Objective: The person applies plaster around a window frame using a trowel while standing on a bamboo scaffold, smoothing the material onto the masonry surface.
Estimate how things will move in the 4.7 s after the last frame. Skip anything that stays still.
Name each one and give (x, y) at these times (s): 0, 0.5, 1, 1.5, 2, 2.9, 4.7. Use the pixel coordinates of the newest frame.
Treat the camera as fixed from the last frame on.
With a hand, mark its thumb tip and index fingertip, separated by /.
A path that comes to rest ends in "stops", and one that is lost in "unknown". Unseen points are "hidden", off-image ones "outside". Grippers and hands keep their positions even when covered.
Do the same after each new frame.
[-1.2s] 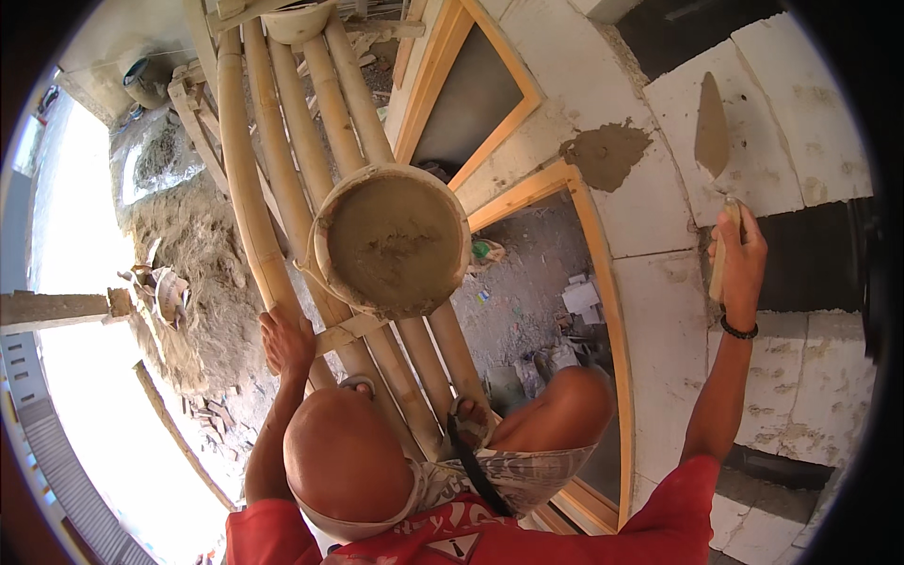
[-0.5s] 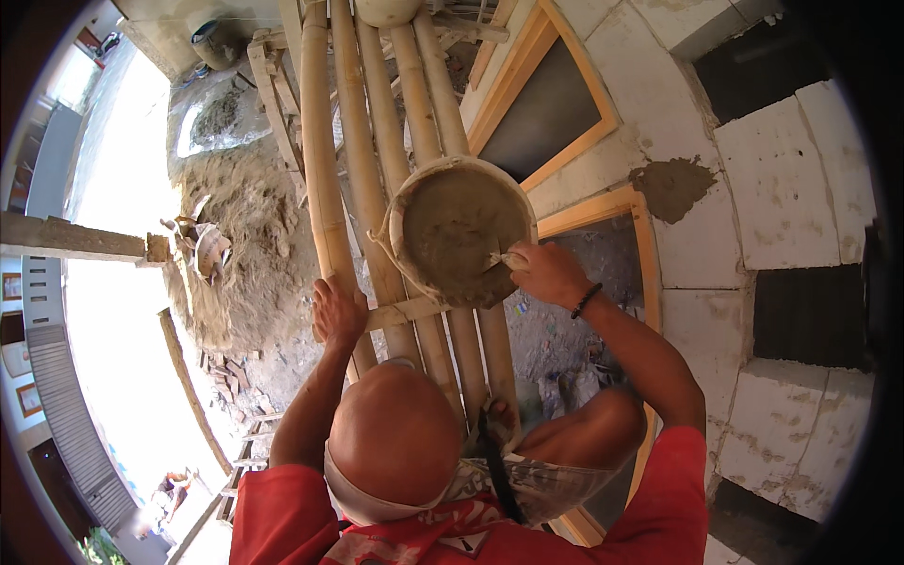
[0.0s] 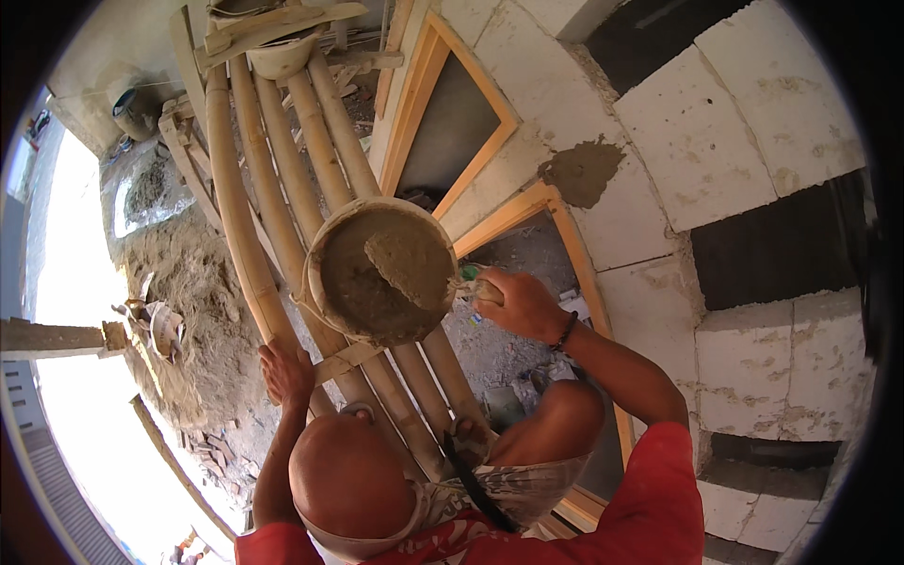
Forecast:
pointed trowel with wooden handle: (431, 277) (610, 196) (495, 273) (405, 280) (431, 277) (769, 125) (736, 119)
right hand: (480, 306)/(483, 280) (660, 234)/(657, 227) (543, 297)/(541, 276) (434, 296)/(430, 277) (476, 302)/(476, 276) (790, 182)/(789, 167) (795, 185)/(781, 164)

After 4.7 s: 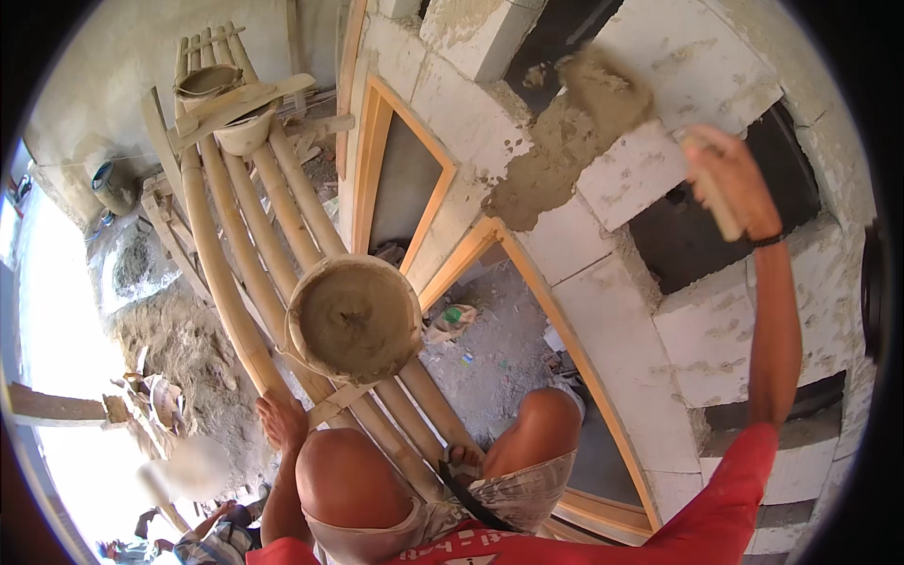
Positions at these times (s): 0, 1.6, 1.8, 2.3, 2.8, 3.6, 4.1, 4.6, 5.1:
pointed trowel with wooden handle: (636, 107) (392, 313) (456, 250) (741, 39) (461, 287) (388, 317) (437, 249) outside (563, 285)
left hand: (291, 402)/(267, 393) (300, 402)/(277, 397) (299, 402)/(277, 395) (298, 401)/(277, 393) (299, 399)/(278, 393) (299, 401)/(275, 391) (299, 417)/(271, 404) (315, 489)/(300, 481) (517, 444)/(493, 426)
right hand: (706, 146)/(694, 131) (435, 328)/(436, 304) (529, 287)/(531, 247) (777, 88)/(770, 87) (516, 295)/(507, 268) (424, 333)/(419, 311) (523, 291)/(521, 244) unknown

